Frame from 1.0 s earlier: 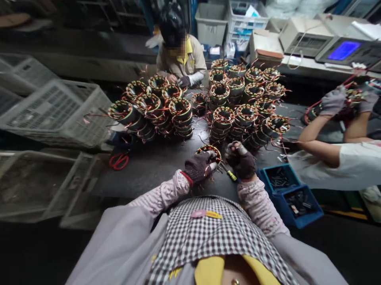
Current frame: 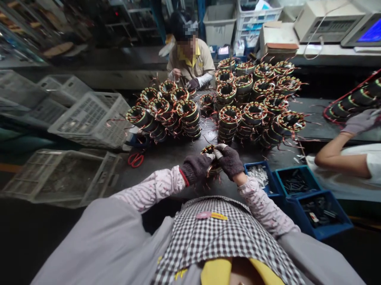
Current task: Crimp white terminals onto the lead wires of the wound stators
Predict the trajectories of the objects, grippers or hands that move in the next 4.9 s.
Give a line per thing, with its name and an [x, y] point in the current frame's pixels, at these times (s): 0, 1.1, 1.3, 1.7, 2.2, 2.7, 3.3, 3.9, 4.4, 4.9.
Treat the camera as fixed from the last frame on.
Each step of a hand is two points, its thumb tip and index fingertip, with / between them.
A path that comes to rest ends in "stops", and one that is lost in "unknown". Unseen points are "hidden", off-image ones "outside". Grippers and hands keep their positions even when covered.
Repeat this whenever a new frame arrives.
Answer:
left hand: [210, 162]/[210, 161] [204, 154]/[200, 158] [215, 154]/[209, 158] [207, 166]/[210, 159] [217, 167]/[214, 161] [210, 143]/[207, 136] [215, 152]/[212, 150] [217, 152]/[213, 152] [218, 153]/[213, 153] [219, 154]/[216, 153]
right hand: [214, 150]/[212, 150] [213, 153]/[209, 151] [209, 156]/[206, 155] [265, 179]/[261, 174] [280, 175]/[283, 177] [284, 159]/[284, 159] [231, 156]/[227, 151] [236, 168]/[233, 165] [236, 163]/[235, 163] [233, 166]/[231, 163]

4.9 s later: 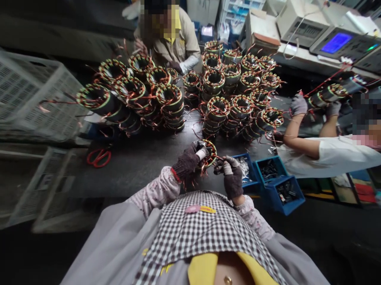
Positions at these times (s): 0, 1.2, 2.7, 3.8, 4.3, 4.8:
wound stator with lead wires: [206, 154] [207, 154] [204, 152] [200, 153] [214, 154] [210, 148]
left hand: [212, 150]/[208, 149] [211, 152]/[205, 150] [211, 153]/[206, 149] [210, 150]/[202, 146] [224, 150]/[214, 146] [228, 152]/[220, 142]
right hand: [224, 162]/[220, 158] [225, 170]/[222, 168] unknown

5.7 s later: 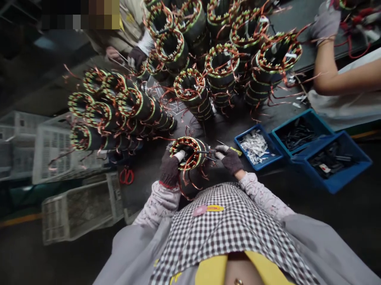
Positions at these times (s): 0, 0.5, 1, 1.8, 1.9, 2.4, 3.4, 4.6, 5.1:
wound stator with lead wires: [186, 154] [185, 155] [186, 149] [185, 154] [185, 153] [184, 154] [195, 158] [191, 156] [174, 160]
left hand: [186, 152]/[182, 147] [185, 149]/[181, 144] [184, 147]/[181, 143] [185, 148]/[182, 147] [186, 148]/[182, 145] [185, 150]/[182, 147] [192, 155]/[191, 144] [210, 172]/[205, 165] unknown

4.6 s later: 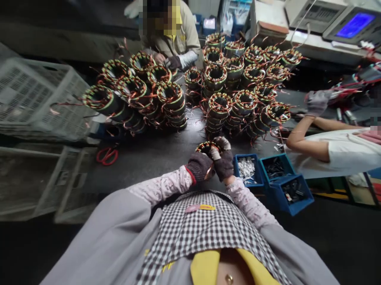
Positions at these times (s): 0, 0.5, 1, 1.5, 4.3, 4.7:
wound stator with lead wires: [208, 152] [186, 152] [168, 152] [168, 152] hidden hidden
wound stator with lead wires: hidden [208, 158] [209, 156] [209, 158] [166, 150] [166, 150]
right hand: [213, 148]/[217, 137] [221, 160]/[220, 158] [214, 158]/[213, 156] [225, 143]/[220, 147] [206, 152]/[206, 153] [217, 151]/[216, 152]

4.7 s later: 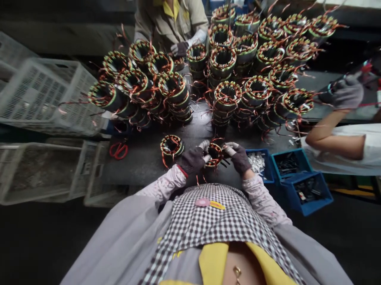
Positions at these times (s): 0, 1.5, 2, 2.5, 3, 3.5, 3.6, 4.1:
wound stator with lead wires: [213, 154] [210, 155] [210, 154] [188, 149] [164, 144] stops
left hand: [209, 157]/[209, 145] [216, 167]/[216, 158] [215, 165]/[213, 156] unknown
right hand: [223, 147]/[222, 148] [220, 142]/[220, 143] [232, 150]/[232, 148] [222, 158]/[223, 156] [214, 153]/[213, 153] [223, 144]/[221, 148] [222, 153]/[222, 154] [219, 157]/[216, 154]

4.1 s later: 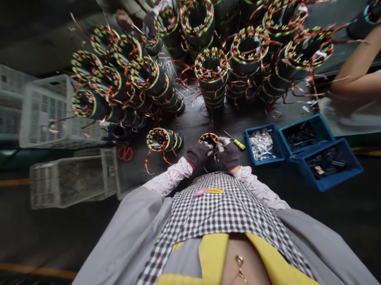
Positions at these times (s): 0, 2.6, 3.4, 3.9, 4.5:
wound stator with lead wires: [209, 145] [149, 141] stops
left hand: [212, 152]/[212, 150] [158, 148]/[155, 137] [211, 154]/[211, 148] [208, 150]/[208, 148] [205, 149]/[206, 146]
right hand: [218, 143]/[215, 140] [220, 144]/[222, 146] unknown

